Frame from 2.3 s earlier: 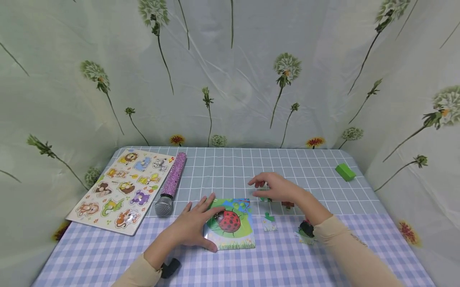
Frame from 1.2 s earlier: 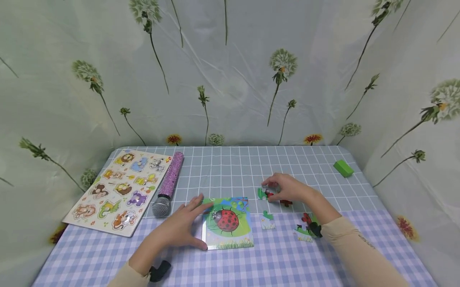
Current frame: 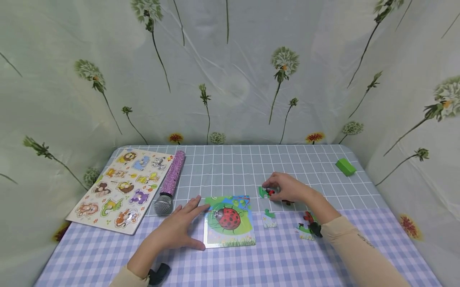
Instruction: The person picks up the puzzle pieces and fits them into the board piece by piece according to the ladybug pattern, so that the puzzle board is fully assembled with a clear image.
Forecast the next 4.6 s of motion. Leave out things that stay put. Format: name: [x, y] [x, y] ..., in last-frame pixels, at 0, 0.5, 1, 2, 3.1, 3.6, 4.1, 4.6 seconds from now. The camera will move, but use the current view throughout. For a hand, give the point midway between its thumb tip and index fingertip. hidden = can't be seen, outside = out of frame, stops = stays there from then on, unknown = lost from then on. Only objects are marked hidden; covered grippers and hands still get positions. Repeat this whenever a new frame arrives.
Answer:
green ladybug-head puzzle piece: [265, 191] [266, 192] [263, 192] [248, 200] [232, 211] [227, 214] [221, 218] [217, 220]
right hand: [264, 194] [264, 195] [261, 195] [247, 203] [231, 215] [227, 218] [220, 224] [215, 225]

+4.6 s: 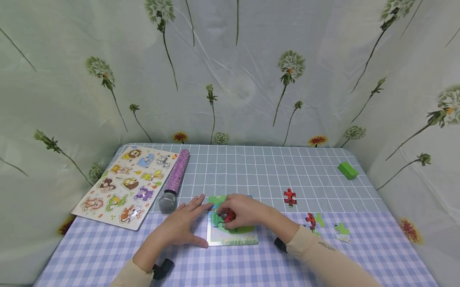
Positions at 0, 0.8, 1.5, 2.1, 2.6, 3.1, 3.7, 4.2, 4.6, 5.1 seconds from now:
right hand: [219, 223] [216, 223] [216, 223] [216, 223] [233, 210] [258, 197] [281, 196] [285, 199] [285, 200] [288, 201]

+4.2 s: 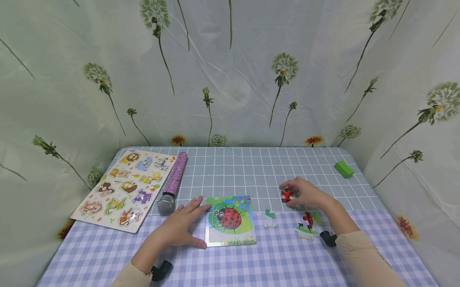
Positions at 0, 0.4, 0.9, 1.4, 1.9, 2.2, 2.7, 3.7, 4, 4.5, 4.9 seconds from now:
red spotted puzzle piece: [286, 196] [286, 196] [287, 198] [287, 198] [287, 198] [287, 198] [287, 198] [277, 196] [274, 197] [265, 199] [256, 202]
right hand: [282, 198] [283, 199] [285, 200] [285, 201] [285, 200] [285, 201] [286, 200] [274, 199] [271, 199] [262, 202] [254, 205]

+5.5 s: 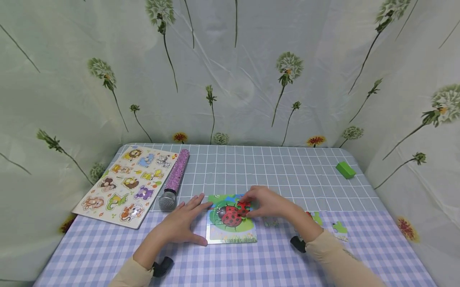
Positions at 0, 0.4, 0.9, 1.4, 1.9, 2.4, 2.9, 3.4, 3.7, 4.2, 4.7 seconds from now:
red spotted puzzle piece: [244, 208] [234, 213] [231, 216] stops
right hand: [242, 211] [234, 215] [228, 221] [228, 221] [227, 221] [228, 219] [246, 206] [266, 201] [279, 200] [300, 205] [311, 217]

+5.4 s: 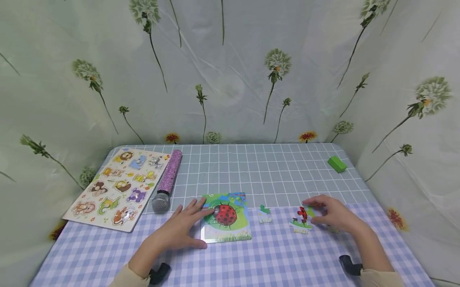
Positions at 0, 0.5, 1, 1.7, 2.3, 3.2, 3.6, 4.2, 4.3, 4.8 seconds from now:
red and green puzzle piece: [306, 214] [306, 213] [306, 213] [306, 211] [307, 210] [304, 208] [297, 206] [285, 205] [283, 205] [271, 205]
right hand: [306, 215] [307, 215] [307, 216] [307, 216] [308, 215] [305, 213] [296, 211] [284, 209] [283, 209] [272, 208]

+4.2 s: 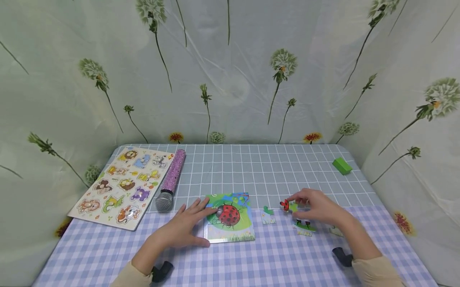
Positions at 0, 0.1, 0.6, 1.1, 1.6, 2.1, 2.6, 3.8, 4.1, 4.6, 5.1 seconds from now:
red and green puzzle piece: [289, 206] [287, 207] [275, 207] [263, 209] [253, 209] [244, 212] stops
right hand: [288, 210] [287, 210] [276, 210] [263, 213] [253, 213] [245, 217] [241, 218] [239, 219] [239, 219] [241, 216] [258, 212]

